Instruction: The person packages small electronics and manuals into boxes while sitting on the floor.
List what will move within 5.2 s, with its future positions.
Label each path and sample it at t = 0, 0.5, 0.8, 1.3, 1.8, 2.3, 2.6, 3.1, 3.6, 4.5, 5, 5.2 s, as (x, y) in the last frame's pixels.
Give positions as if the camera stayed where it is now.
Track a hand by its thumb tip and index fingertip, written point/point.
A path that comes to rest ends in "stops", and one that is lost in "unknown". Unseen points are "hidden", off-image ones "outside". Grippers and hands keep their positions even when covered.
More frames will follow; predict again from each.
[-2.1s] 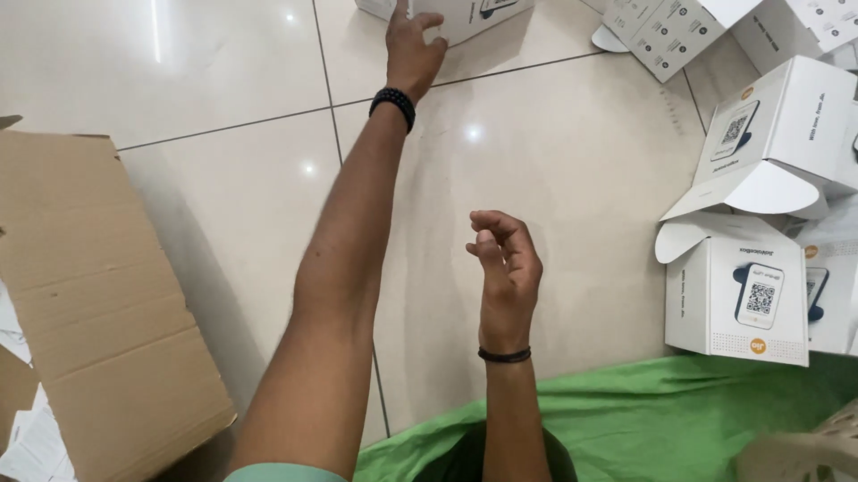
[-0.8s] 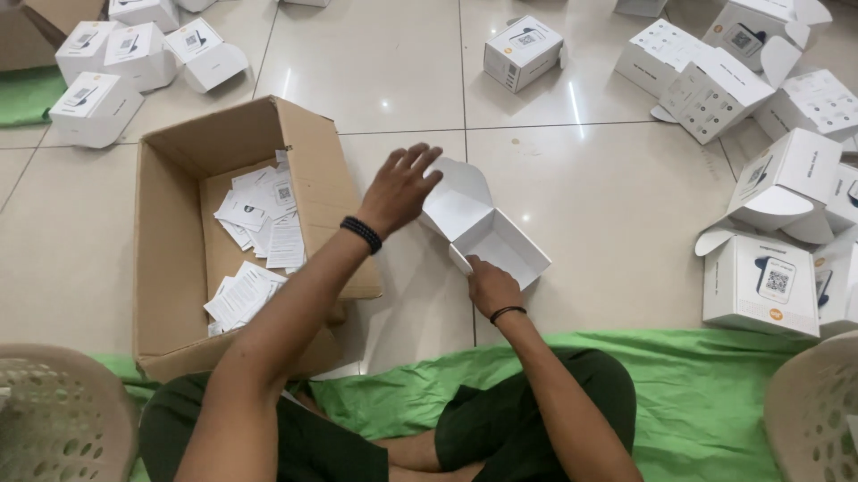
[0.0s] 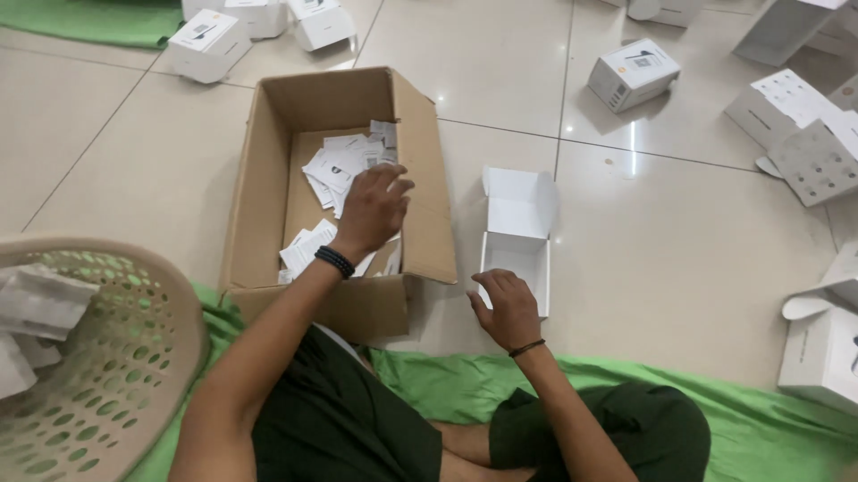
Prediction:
bunch of white Jio leaflets: hidden hidden hidden (373, 207) (402, 211) (399, 208) (407, 195) (400, 190) (422, 190) (437, 190) (526, 237) (525, 265)
left hand: (404, 202)/(409, 185) (376, 258)/(380, 224) (376, 256)/(381, 239) (366, 202)/(373, 199) (352, 209)/(346, 191) (358, 195)/(360, 192) (364, 181)/(348, 183) (400, 186)/(401, 169) (394, 162)/(393, 164) (407, 167)/(399, 156) (487, 251)/(492, 226) (496, 263)/(499, 250)
right hand: (472, 292)/(476, 278) (360, 282)/(359, 266) (357, 286)/(360, 274) (399, 224)/(416, 196) (410, 218)/(419, 214) (408, 216)/(413, 208) (419, 210)/(420, 185) (398, 209)/(408, 193) (436, 196)/(442, 180) (449, 199)/(455, 185) (529, 241)/(536, 235) (528, 269)/(534, 255)

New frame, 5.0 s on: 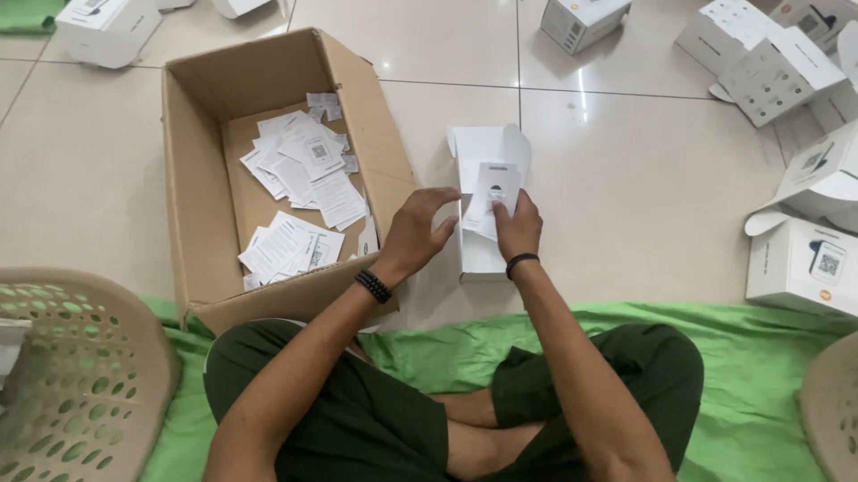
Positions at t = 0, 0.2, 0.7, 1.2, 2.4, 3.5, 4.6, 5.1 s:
bunch of white Jio leaflets: (492, 198) (496, 227) (471, 243) (471, 243) (471, 243) (471, 243) hidden hidden
white slotted cardboard insert: hidden hidden hidden hidden (80, 337) (193, 277) (524, 240) (494, 247)
left hand: (453, 220)/(455, 193) (465, 231)/(466, 216) (345, 212)/(341, 195) (125, 331)/(118, 330) (111, 338)/(55, 335) (151, 306)/(153, 291) (508, 219)/(509, 216) (733, 286)/(751, 266)
right hand: (496, 202)/(503, 194) (500, 230)/(504, 215) (388, 208)/(394, 173) (167, 375)/(157, 353) (160, 359)/(149, 342) (215, 293)/(204, 265) (566, 277)/(590, 256) (749, 325)/(763, 312)

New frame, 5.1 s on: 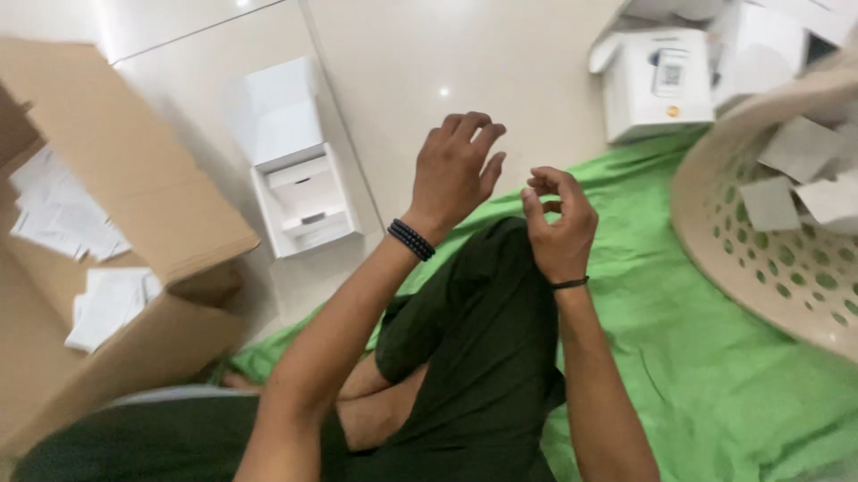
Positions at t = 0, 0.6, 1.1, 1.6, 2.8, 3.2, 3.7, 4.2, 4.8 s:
white product box: (298, 181) (298, 181) (298, 181) (298, 181) (298, 181) (325, 194) (325, 199) (326, 202) (334, 202)
white folded cardboard tray: hidden outside (803, 234) (499, 164) (305, 219) (312, 224) (307, 227) (313, 227) (306, 216)
left hand: (498, 158)/(500, 131) (677, 281)/(681, 263) (706, 268)/(687, 222) (467, 210)/(434, 138) (305, 251)/(279, 188) (310, 255)/(280, 194) (312, 257)/(282, 204) (312, 256)/(289, 213) (301, 195)/(255, 175)
right hand: (528, 188)/(536, 170) (800, 241)/(843, 234) (738, 269)/(758, 271) (557, 220)/(588, 191) (348, 214)/(343, 172) (352, 236)/(365, 178) (379, 237)/(360, 181) (380, 233)/(362, 183) (359, 191)/(375, 164)

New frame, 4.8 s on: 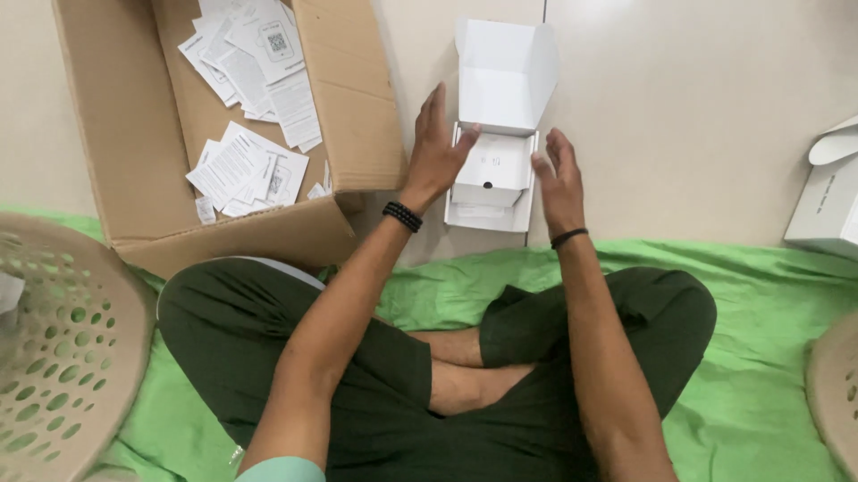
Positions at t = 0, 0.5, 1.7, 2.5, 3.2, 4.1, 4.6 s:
white product box: (495, 150) (503, 132) (547, 156) hidden hidden hidden hidden
white product box: (827, 201) (827, 201) (827, 201) (827, 201) (827, 201) (630, 146) (520, 198)
left hand: (478, 130)/(438, 85) (432, 63)/(449, 51) (477, 197)/(459, 156) (472, 225)/(468, 164) (509, 190)/(497, 154) (585, 148)/(567, 115) (496, 224)/(480, 192)
right hand: (535, 154)/(555, 130) (640, 66)/(579, 51) (557, 183)/(600, 169) outside (648, 134)/(663, 117) (672, 194)/(685, 147) (577, 183)/(591, 159)

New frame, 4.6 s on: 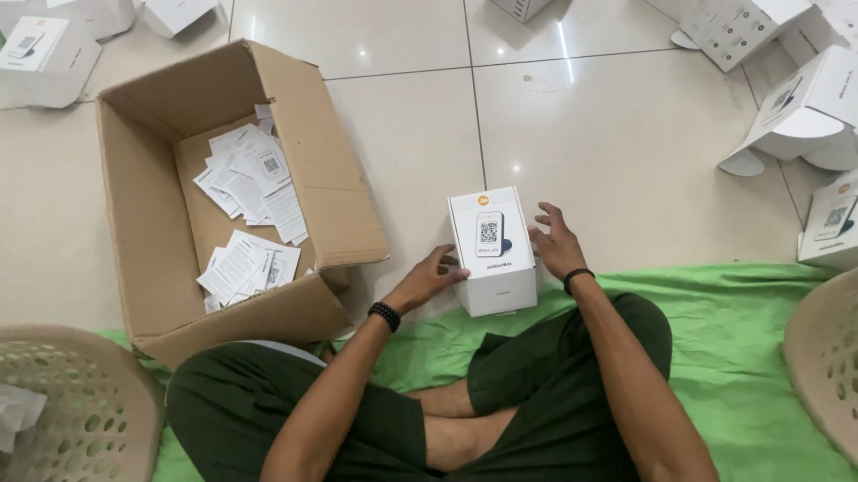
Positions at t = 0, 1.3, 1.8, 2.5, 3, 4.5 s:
white product box: (492, 249) (483, 214) stops
white printed leaflet: hidden hidden hidden hidden (221, 213) (260, 265)
left hand: (467, 271)/(453, 247) (470, 198)/(471, 166) (330, 189)/(329, 170) (270, 285)/(255, 228) (237, 200)/(234, 187) (236, 219)/(232, 217)
right hand: (533, 227)/(542, 206) (472, 278)/(474, 275) (400, 250)/(399, 243) (268, 244)/(270, 233) (247, 228)/(260, 201) (280, 218)/(273, 196)

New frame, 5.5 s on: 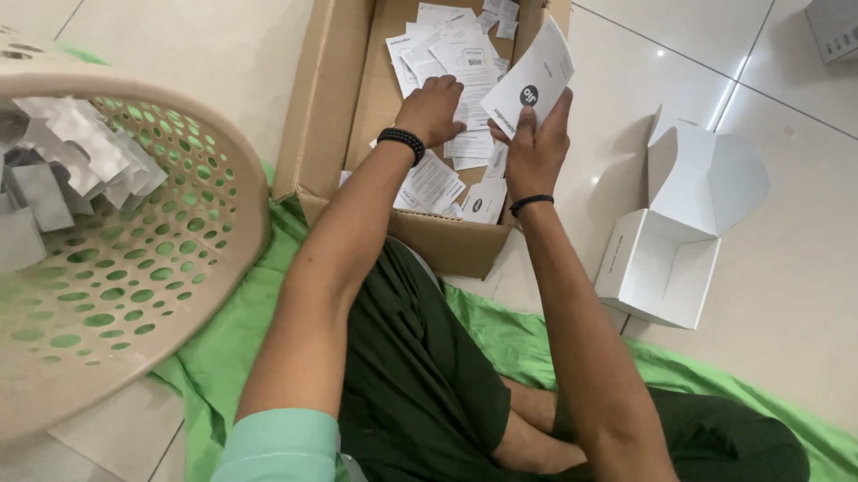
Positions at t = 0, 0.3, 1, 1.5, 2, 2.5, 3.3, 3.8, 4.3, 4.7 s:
white product box: (668, 245) (668, 245) (668, 245) (668, 245) (668, 245) (668, 245) (668, 245) (668, 245) (668, 245) (690, 221)
bunch of white Jio leaflets: (531, 83) (514, 92) (514, 94) (509, 89) (480, 92) (496, 82) (486, 58) (614, 147) (682, 231) (628, 234)
left hand: (463, 122)/(460, 89) (462, 155)/(463, 94) (456, 137)/(454, 115) (469, 82)/(461, 81) (455, 28)/(452, 57) (478, 43)/(478, 30) (440, 17)/(436, 15) (578, 131)/(576, 126) (641, 225)/(629, 208) (644, 231)/(631, 212)
right hand: (529, 108)/(553, 82) (517, 115)/(531, 91) (517, 118)/(524, 100) (516, 111)/(520, 106) (496, 112)/(508, 107) (513, 104)/(525, 107) (491, 80)/(491, 94) (625, 160)/(621, 147) (690, 232)/(712, 226) (639, 246)/(665, 224)

